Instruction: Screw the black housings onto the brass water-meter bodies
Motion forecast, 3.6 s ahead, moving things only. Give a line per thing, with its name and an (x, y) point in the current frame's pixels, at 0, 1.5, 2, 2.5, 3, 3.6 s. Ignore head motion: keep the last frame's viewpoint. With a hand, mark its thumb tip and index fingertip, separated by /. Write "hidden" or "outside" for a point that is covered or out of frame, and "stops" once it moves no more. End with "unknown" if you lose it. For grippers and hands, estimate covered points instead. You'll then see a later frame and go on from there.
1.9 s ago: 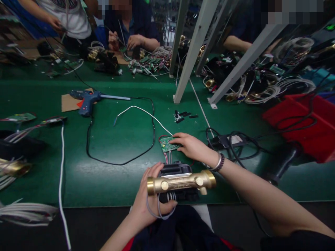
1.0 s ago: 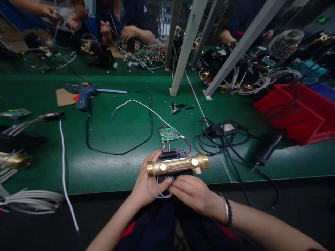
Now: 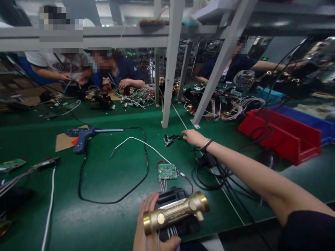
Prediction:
left hand: (170, 236)/(156, 198) (154, 248)/(151, 237) outside/(176, 236) (177, 249)/(174, 233) (172, 248)/(173, 233) (170, 244)/(173, 231)
right hand: (182, 138)/(181, 136) (192, 241)/(178, 236) (190, 239)/(179, 238) (194, 241)/(181, 240) (171, 144)/(169, 143) (167, 146)/(168, 144)

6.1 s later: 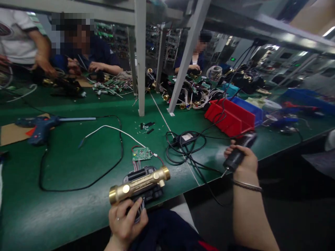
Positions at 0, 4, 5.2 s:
brass water meter with black housing and circuit board: (140, 185) (148, 185) (140, 187)
left hand: (139, 204)/(140, 199) (144, 211)/(143, 204) (133, 226)/(136, 211)

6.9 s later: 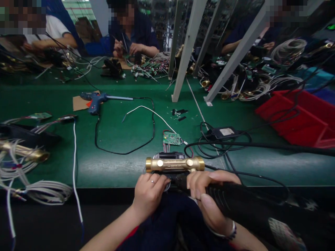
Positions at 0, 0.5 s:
black electric screwdriver: (256, 213) (242, 202)
right hand: (203, 190)/(214, 180) (196, 191)/(208, 172)

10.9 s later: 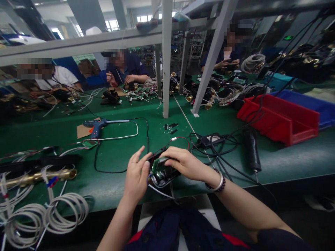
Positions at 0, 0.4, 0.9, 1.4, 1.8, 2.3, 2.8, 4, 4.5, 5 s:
brass water meter with black housing and circuit board: (163, 171) (169, 166) (169, 166) (171, 168) (171, 170) (172, 172) (164, 170) (235, 164) (187, 187) (186, 191)
left hand: (149, 164)/(155, 156) (163, 156)/(159, 167) (162, 158)/(160, 166) (166, 159)/(168, 157) (148, 156)/(154, 151) (144, 158)/(151, 156) (125, 161)/(135, 154) (174, 181)/(174, 183) (153, 155)/(159, 155) (148, 149)/(152, 147)
right hand: (164, 161)/(157, 161) (189, 160)/(185, 158) (173, 173)/(170, 177) (175, 179)/(177, 184) (192, 169)/(191, 171) (191, 183)/(188, 181) (172, 177)/(177, 182) unknown

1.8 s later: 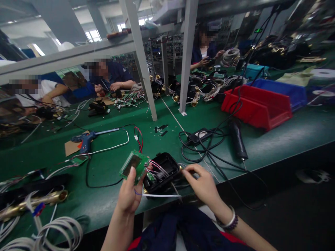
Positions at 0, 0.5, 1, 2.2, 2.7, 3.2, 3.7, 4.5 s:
brass water meter with black housing and circuit board: (161, 174) (163, 176) (155, 176) (217, 159) (177, 189) (175, 194) (159, 179) (157, 177)
left hand: (134, 165)/(142, 158) (131, 168)/(139, 163) (114, 173)/(123, 164) (165, 185)/(166, 187) (143, 161)/(150, 160) (137, 156)/(142, 153) (148, 160)/(154, 158) (158, 199)/(147, 176)
right hand: (182, 169)/(182, 171) (183, 184)/(181, 182) (164, 181)/(170, 185) unknown

